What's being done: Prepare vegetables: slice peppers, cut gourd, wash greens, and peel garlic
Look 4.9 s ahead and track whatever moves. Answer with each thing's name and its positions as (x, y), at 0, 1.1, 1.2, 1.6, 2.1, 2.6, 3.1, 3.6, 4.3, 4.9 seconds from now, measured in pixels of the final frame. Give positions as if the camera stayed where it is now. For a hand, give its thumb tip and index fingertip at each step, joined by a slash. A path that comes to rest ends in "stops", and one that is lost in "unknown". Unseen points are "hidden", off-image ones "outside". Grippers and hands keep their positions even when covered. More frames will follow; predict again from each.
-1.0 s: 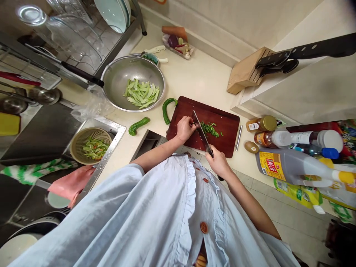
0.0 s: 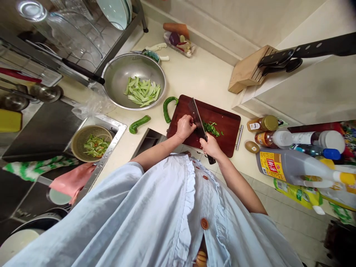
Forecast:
black-handled cleaver: (199, 125) (207, 135) (207, 136) (206, 131) (207, 128) (206, 128) (199, 135) (215, 131) (208, 132) (204, 138)
long curved green pepper: (166, 105) (166, 105) (166, 105) (166, 105) (166, 105) (166, 105) (176, 108) (185, 111) (196, 121) (185, 141)
right hand: (201, 140)/(201, 139) (212, 156)/(210, 149) (212, 156)/(209, 150) (208, 148)/(206, 145) (206, 145)/(205, 144) (205, 144)/(204, 142) (200, 152)/(200, 152) (213, 150)/(210, 149) (209, 148)/(207, 139) (210, 159)/(209, 149)

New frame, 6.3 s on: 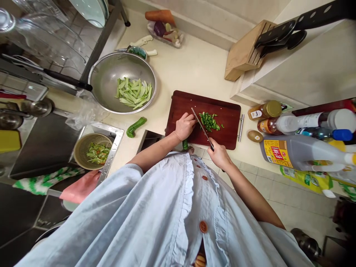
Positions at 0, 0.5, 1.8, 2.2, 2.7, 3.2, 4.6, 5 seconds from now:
black-handled cleaver: (202, 128) (205, 129) (201, 134) (201, 125) (196, 125) (194, 126) (200, 126) (197, 132)
long curved green pepper: (185, 139) (186, 139) (175, 125) (176, 126) (175, 127) (174, 127) (182, 121) (178, 121)
left hand: (195, 122)/(195, 125) (194, 123)/(196, 124) (192, 123)/(193, 127) (192, 123)/(193, 125) (192, 122)/(192, 126) (191, 122)/(191, 126) (189, 122)/(189, 123) (189, 122)/(188, 126)
right hand: (211, 148)/(208, 139) (210, 148)/(206, 141) (212, 158)/(208, 148) (207, 145)/(204, 137) (204, 144)/(202, 136) (204, 144)/(202, 136) (207, 145)/(203, 138) (208, 149)/(205, 141)

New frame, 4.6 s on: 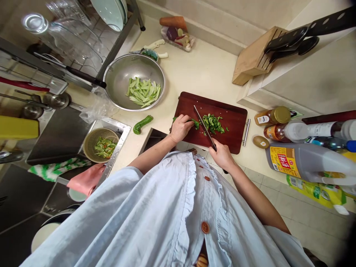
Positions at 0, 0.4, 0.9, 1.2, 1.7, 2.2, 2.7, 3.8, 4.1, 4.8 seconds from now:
black-handled cleaver: (205, 128) (201, 133) (201, 132) (201, 124) (200, 124) (199, 124) (206, 121) (202, 123) (196, 119) (199, 119)
right hand: (210, 146)/(206, 139) (211, 151)/(209, 143) (209, 150)/(207, 142) (207, 143)/(205, 136) (206, 144)/(203, 137) (205, 143)/(201, 138) (209, 138)/(205, 136) (208, 141)/(206, 135) (204, 139)/(202, 133) (205, 138)/(202, 132)

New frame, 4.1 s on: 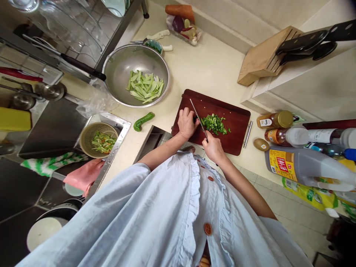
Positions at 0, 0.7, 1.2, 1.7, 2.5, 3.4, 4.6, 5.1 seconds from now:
black-handled cleaver: (199, 119) (202, 120) (202, 121) (202, 125) (202, 126) (194, 117) hidden (198, 119)

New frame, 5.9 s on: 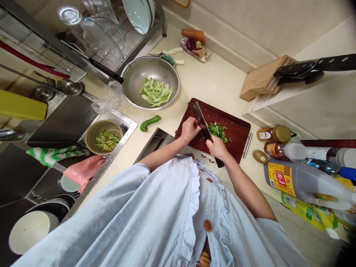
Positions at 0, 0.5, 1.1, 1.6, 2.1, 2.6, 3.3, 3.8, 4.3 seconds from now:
black-handled cleaver: (202, 125) (204, 127) (206, 129) (206, 126) (209, 129) (212, 132) (212, 134) (210, 138) (209, 135)
short green pepper: (150, 122) (150, 122) (150, 122) (150, 122) (150, 119) (197, 122) (201, 126) stops
left hand: (197, 126)/(196, 127) (200, 125)/(201, 126) (197, 126)/(198, 127) (196, 125)/(197, 126) (155, 123)/(153, 118) (192, 123)/(196, 117) (204, 127)/(204, 127) (204, 128)/(205, 129) (203, 128)/(201, 129)

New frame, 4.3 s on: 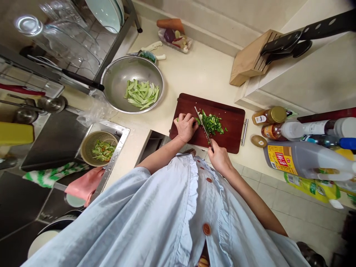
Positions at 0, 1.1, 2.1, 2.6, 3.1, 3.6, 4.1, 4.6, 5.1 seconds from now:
black-handled cleaver: (204, 128) (202, 129) (202, 129) (200, 128) (197, 122) (197, 117) (198, 126) (192, 125) (190, 121)
short green pepper: (195, 123) (194, 124) (193, 123) (193, 123) (193, 122) (193, 124) (186, 120) stops
left hand: (197, 123)/(195, 124) (196, 123)/(193, 123) (194, 123)/(192, 122) (193, 123)/(192, 122) (192, 122)/(191, 122) (192, 123)/(192, 123) (188, 121)/(184, 115) (189, 121)/(184, 116) (188, 122)/(184, 118)
right hand: (210, 148)/(209, 140) (208, 148)/(207, 140) (208, 147)/(205, 140) (205, 145)/(203, 138) (203, 139)/(199, 134) (203, 134)/(199, 134) (205, 143)/(202, 135) (203, 144)/(200, 137) (200, 141)/(197, 134)

